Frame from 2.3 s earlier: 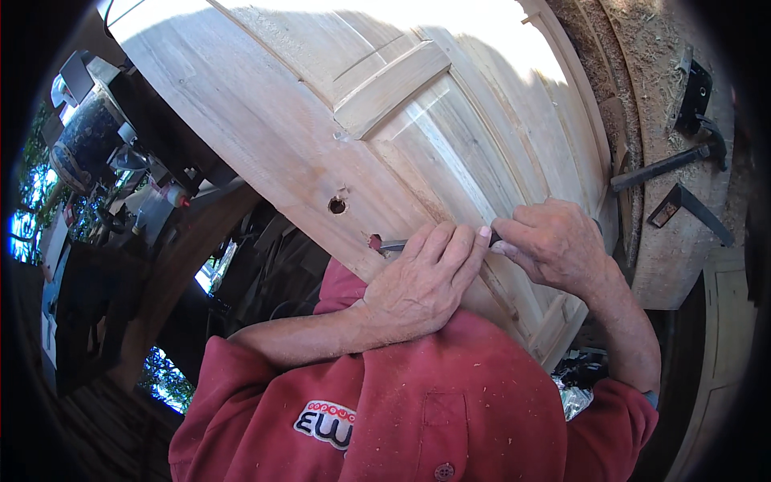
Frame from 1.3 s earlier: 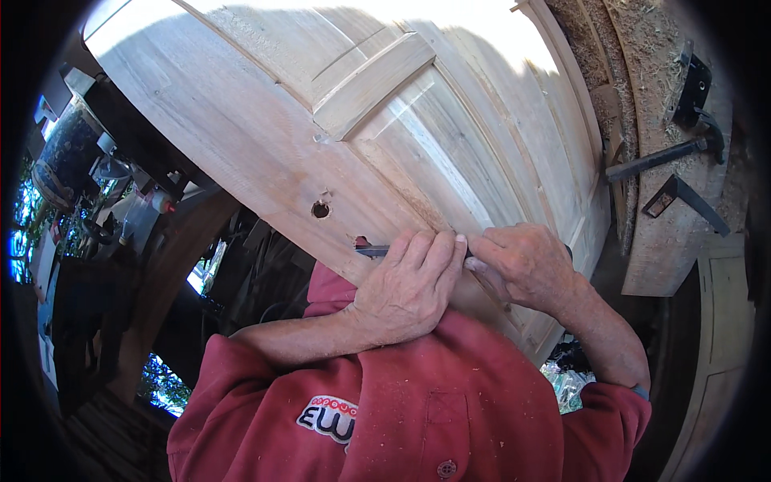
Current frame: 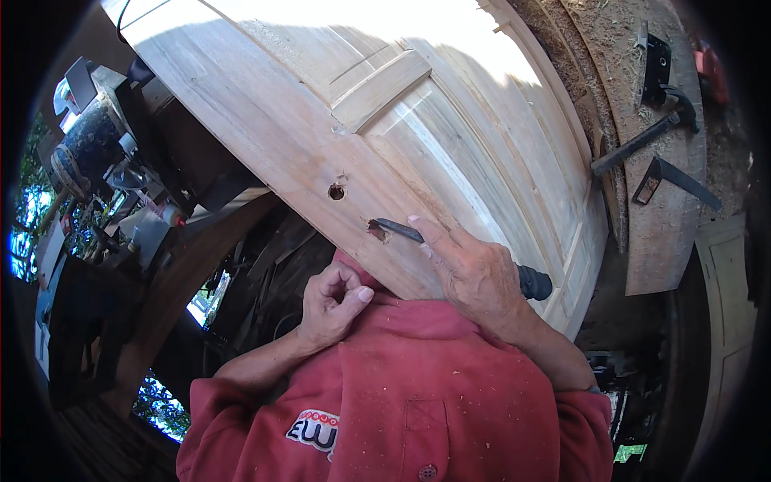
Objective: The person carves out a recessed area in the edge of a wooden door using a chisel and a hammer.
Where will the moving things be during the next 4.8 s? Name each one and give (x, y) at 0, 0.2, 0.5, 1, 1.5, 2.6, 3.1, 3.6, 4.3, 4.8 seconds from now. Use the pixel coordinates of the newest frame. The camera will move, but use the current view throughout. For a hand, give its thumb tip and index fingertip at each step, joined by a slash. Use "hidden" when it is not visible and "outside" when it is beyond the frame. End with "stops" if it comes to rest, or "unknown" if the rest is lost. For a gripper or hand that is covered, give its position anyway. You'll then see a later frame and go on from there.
chisel with black wrapped handle: (464, 254) (466, 258) (473, 208) (455, 144) (467, 266) (453, 302) (473, 273) (485, 261) (477, 256) (452, 271)
left hand: (377, 300)/(371, 279) (407, 295)/(396, 261) (413, 297)/(399, 256) (406, 292)/(399, 265) (399, 289)/(391, 254) (414, 302)/(414, 284) (412, 302)/(405, 273) (411, 297)/(409, 280) (398, 263)/(399, 252) (399, 263)/(405, 255)
right hand: (428, 256)/(419, 222) (429, 259)/(420, 223) (443, 227)/(412, 197) (430, 189)/(393, 185) (433, 268)/(427, 224) (422, 285)/(426, 238) (437, 271)/(422, 223) (453, 262)/(441, 218) (422, 257)/(429, 257) (412, 258)/(420, 263)

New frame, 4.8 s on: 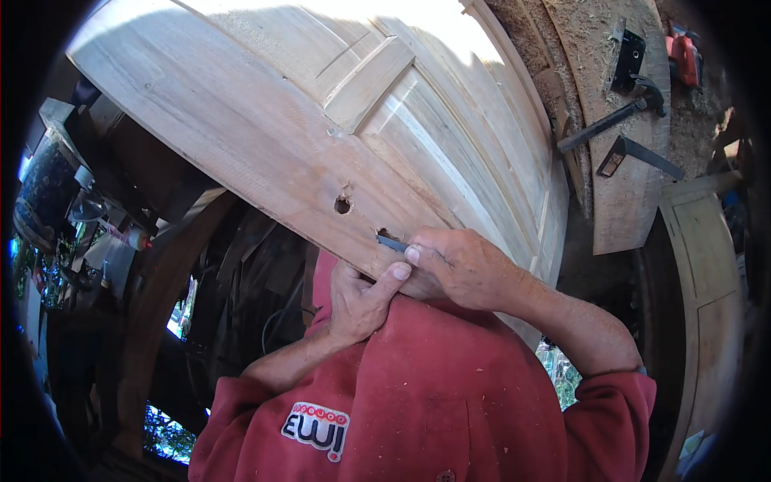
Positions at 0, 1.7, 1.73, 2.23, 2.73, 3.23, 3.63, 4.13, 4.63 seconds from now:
pale wooden panel door: (367, 111) (370, 95) (369, 96) (368, 96) (365, 97) (361, 101) (363, 99) (385, 95) (487, 41)
chisel with black wrapped handle: (452, 263) (448, 255) (447, 258) (467, 278) (475, 252) (469, 173) (454, 141) (542, 326) (609, 303)
left hand: (400, 261)/(401, 252) (387, 269)/(379, 238) (393, 273)/(386, 241) (402, 270)/(405, 262) (402, 276)/(402, 263) (394, 275)/(393, 265) (369, 275)/(366, 243) (414, 250)/(429, 214) (545, 230)/(549, 183)
right hand: (414, 256)/(418, 258) (430, 246)/(421, 244) (425, 251)/(424, 239) (420, 259)/(421, 234) (425, 250)/(420, 221) (421, 217)/(405, 199) (420, 212)/(410, 199) (516, 318)/(528, 296) (578, 290)/(613, 255)

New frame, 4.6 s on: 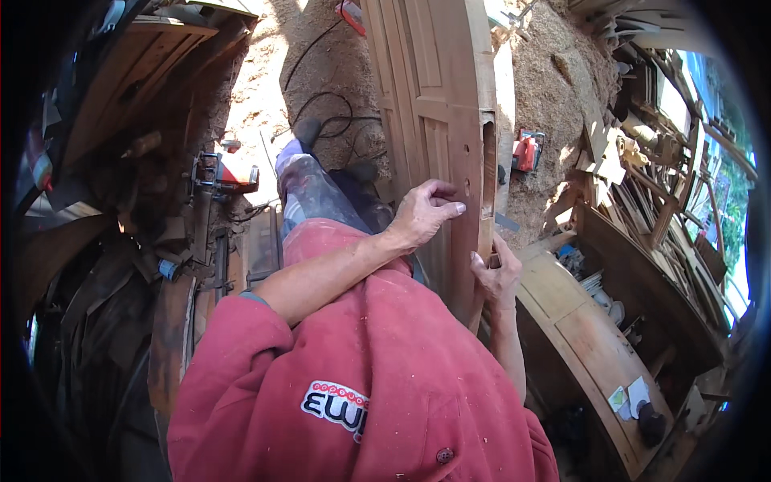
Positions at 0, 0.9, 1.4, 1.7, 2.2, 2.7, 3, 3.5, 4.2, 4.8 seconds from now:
pale wooden panel door: (440, 120) (440, 112) (442, 121) (403, 123) (392, 125) (394, 127) (392, 127) (389, 125) (390, 127) (397, 129)
chisel with black wrapped handle: (495, 258) (513, 227) (431, 248) (402, 242) (395, 233) (393, 235) (395, 239) (393, 236) (396, 239) (426, 218)
left hand: (460, 203)/(454, 190) (459, 204)/(454, 201) (411, 129)/(407, 127) (355, 140)/(335, 141) (370, 153)/(373, 143) (373, 198)/(381, 195) (360, 191)/(363, 193) (360, 187)/(360, 173) (365, 214)/(364, 208) (364, 208)/(374, 186)
right hand: (473, 257)/(489, 231) (475, 239)/(488, 190) (424, 254)/(441, 213) (404, 238)/(416, 208) (404, 204)/(404, 195) (407, 208)/(407, 206) (410, 210)/(409, 208) (408, 206)/(406, 205) (408, 209)/(408, 211) (454, 200)/(455, 190)

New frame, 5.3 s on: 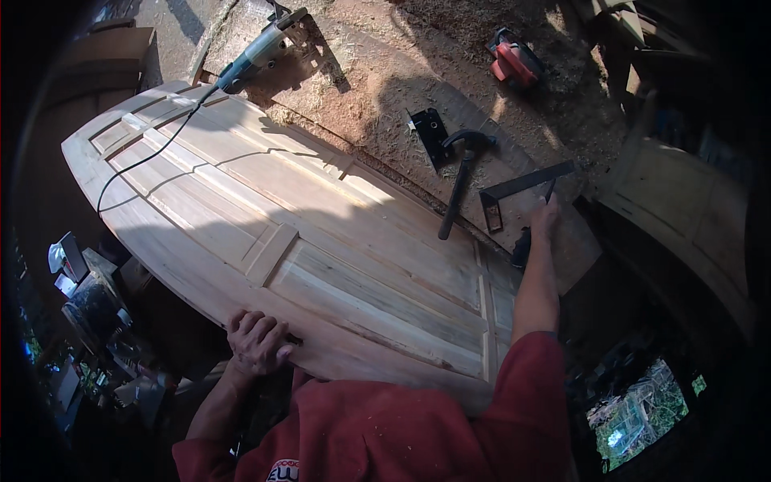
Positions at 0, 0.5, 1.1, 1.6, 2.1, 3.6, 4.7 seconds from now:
pale wooden panel door: (287, 251) (240, 219) (261, 242) (282, 235) (250, 229) (246, 224) (188, 251)
black mortise lock: (431, 137) (431, 137) (431, 137) (431, 137) (431, 137) (421, 120) (252, 334)
left hand: (295, 346)/(282, 323) (304, 336)/(287, 319) (333, 338)/(332, 329) (328, 333)/(313, 329) (243, 305)/(238, 293) (240, 297)/(245, 278) (244, 295)/(245, 269)
right hand: (542, 197)/(550, 191) (494, 197)/(508, 181) (349, 320)/(349, 283) (376, 180)/(383, 151) (381, 147)/(391, 107) (411, 133)/(414, 106) (279, 335)/(272, 317)

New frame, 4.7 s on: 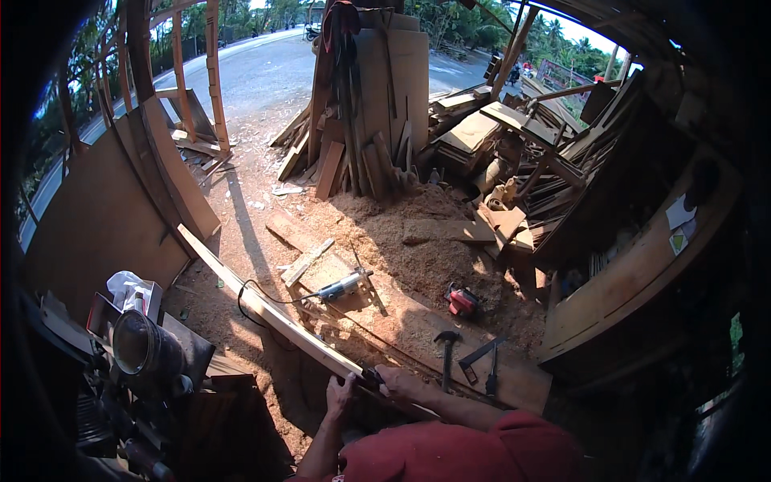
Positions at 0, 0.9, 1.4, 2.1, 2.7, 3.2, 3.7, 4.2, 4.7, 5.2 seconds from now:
pale wooden panel door: (316, 349) (322, 349) (328, 342) (334, 343) (358, 363) (367, 365) (353, 344) (339, 341) stops
black claw hammer: (447, 358) (447, 358) (447, 358) (447, 358) (441, 361) (457, 346) (394, 350) (389, 355) (449, 366) (440, 378)
black mortise lock: (371, 380) (364, 383) (370, 376) (386, 379) (381, 388) (380, 386) (387, 365) (382, 368) (387, 364) (385, 360)
left hand: (355, 375)/(345, 374) (349, 372)/(355, 373) (358, 362)/(360, 365) (355, 356)/(356, 357) (348, 368)/(354, 367) (385, 380)/(369, 381) (394, 360)/(373, 355) (391, 363)/(369, 358) (392, 357)/(371, 356) (388, 353)/(376, 352)
right hand: (383, 387)/(381, 375) (375, 385)/(374, 376) (376, 384)/(375, 368) (407, 390)/(400, 379) (436, 359)/(446, 350) (450, 345)/(460, 343) (398, 351)/(394, 346) (398, 358)/(394, 352) (458, 373)/(450, 363) (451, 382)/(440, 369)

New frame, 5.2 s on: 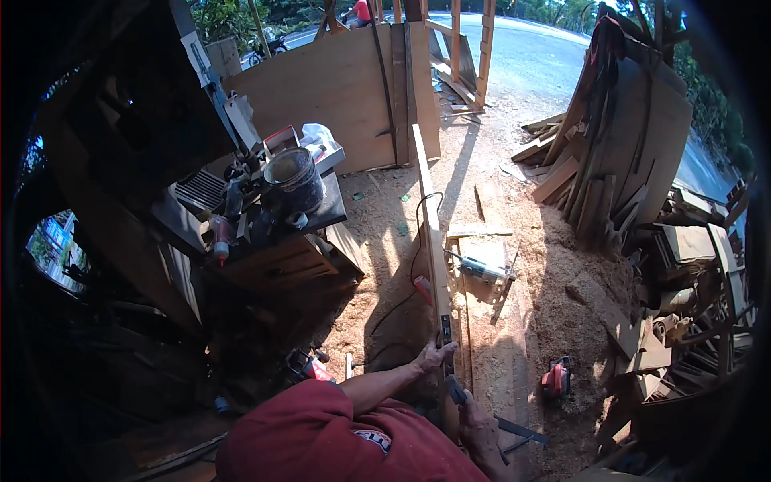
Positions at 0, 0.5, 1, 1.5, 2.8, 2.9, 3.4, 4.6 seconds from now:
pale wooden panel door: (441, 299) (440, 313) (443, 327) (441, 314) (417, 349) (410, 352) (397, 352) (403, 352)
black claw hammer: (461, 401) (482, 393) (464, 393) (460, 388) (508, 380) (508, 380) (497, 372) (497, 372)
black mortise lock: (447, 343) (443, 340) (446, 348) (443, 343) (376, 353) (372, 350) hidden hidden
left hand: (456, 343)/(451, 334) (451, 339)/(442, 324) (454, 346)/(441, 331) (453, 346)/(446, 332) (381, 352)/(383, 361) (377, 354)/(378, 364) (369, 356)/(367, 367) (371, 358)/(368, 369)
right hand: (460, 411)/(468, 393) (478, 406)/(485, 388) (463, 406)/(471, 383) (456, 406)/(462, 389) (493, 390)/(505, 382) (481, 388)/(492, 381) (416, 389)/(420, 379) (410, 384)/(411, 385)

